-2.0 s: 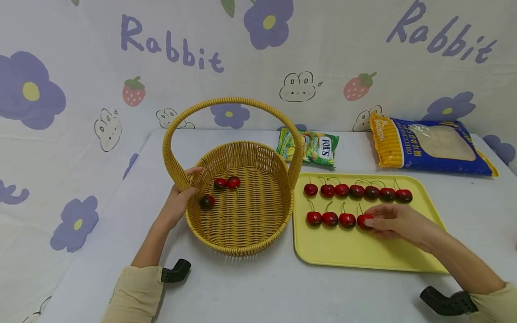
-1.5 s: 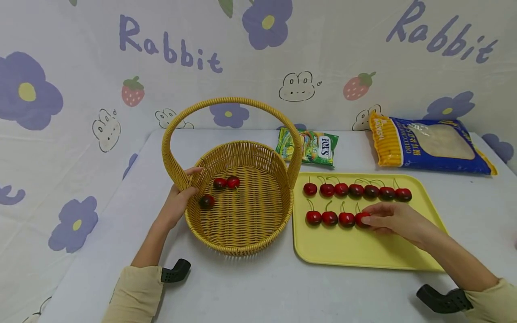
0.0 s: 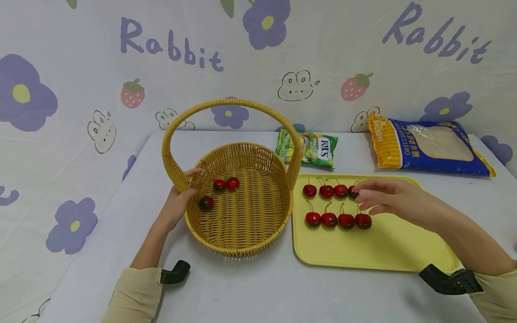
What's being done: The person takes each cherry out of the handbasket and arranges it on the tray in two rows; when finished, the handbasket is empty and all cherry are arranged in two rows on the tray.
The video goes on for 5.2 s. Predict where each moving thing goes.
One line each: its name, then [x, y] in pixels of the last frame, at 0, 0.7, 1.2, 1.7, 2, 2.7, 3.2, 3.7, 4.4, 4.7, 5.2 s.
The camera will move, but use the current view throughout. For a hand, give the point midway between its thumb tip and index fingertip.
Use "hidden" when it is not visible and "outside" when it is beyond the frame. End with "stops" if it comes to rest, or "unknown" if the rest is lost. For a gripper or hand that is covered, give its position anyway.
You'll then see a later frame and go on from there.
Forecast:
dark red cherry: [233, 184] [233, 184] [233, 184] [233, 184] [233, 184] [233, 184] [233, 185] [233, 184] [236, 169] [239, 170] [249, 190]
right hand: [353, 189] [283, 186] [250, 172] [237, 159] [234, 156] [236, 164] [234, 178] [238, 181] [237, 165] [239, 165] [248, 180]

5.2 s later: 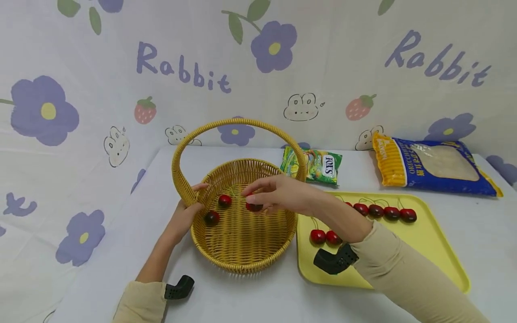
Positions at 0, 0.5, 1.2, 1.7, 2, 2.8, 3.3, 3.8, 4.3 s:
dark red cherry: [254, 204] [278, 220] [339, 226] [370, 228] [383, 233] [386, 241] stops
right hand: [253, 194] [279, 209] [334, 214] [363, 215] [375, 219] [377, 227] [375, 227] [378, 224] [379, 202]

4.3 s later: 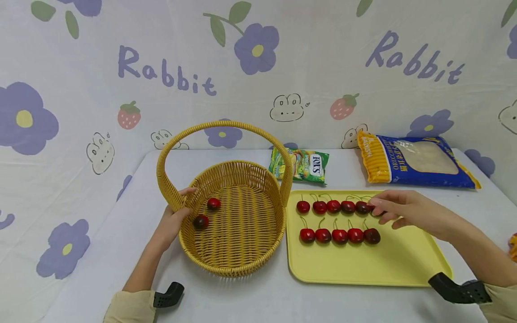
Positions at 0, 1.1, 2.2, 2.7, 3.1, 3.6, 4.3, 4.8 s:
red cherry: [201, 222] [201, 222] [201, 222] [201, 222] [201, 222] [197, 234] [199, 224] [229, 257]
right hand: [365, 199] [249, 198] [216, 205] [212, 198] [210, 200] [203, 214] [208, 215] [223, 213]

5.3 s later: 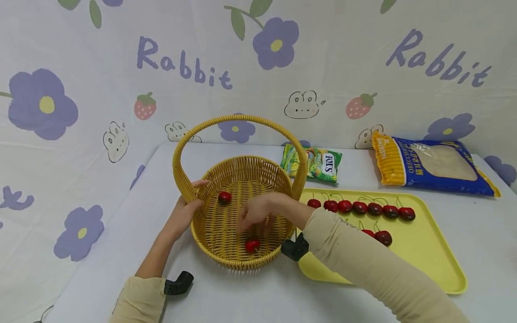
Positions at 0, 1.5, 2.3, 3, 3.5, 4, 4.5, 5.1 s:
red cherry: [252, 246] [254, 213] [311, 213] [355, 219] [389, 224] [403, 239] stops
right hand: [245, 225] [255, 211] [304, 204] [344, 212] [376, 215] [389, 229] [389, 226] [387, 225]

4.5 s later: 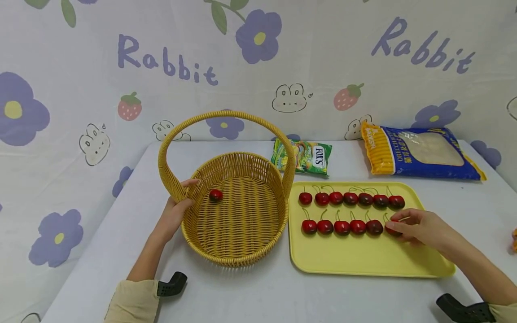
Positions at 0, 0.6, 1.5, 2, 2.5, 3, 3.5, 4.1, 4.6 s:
right hand: [380, 216] [378, 215] [388, 186] [342, 183] [287, 186] [249, 172] [233, 170] [228, 175] [215, 187]

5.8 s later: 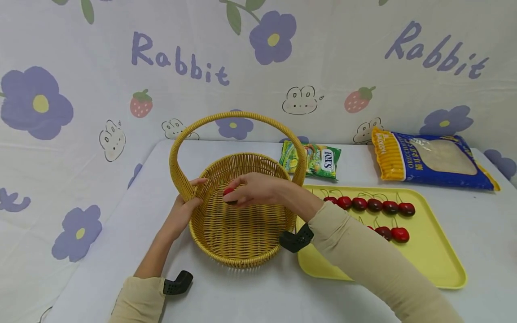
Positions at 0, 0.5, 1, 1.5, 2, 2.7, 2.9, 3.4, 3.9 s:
red cherry: [230, 196] [243, 209] [289, 229] [360, 223] [415, 220] [417, 239] stops
left hand: [213, 187] [214, 188] [214, 187] [214, 187] [214, 187] [214, 187] [214, 187] [214, 184] [184, 159]
right hand: [234, 192] [249, 205] [290, 220] [355, 214] [408, 211] [410, 227] [409, 227] [424, 213] unknown

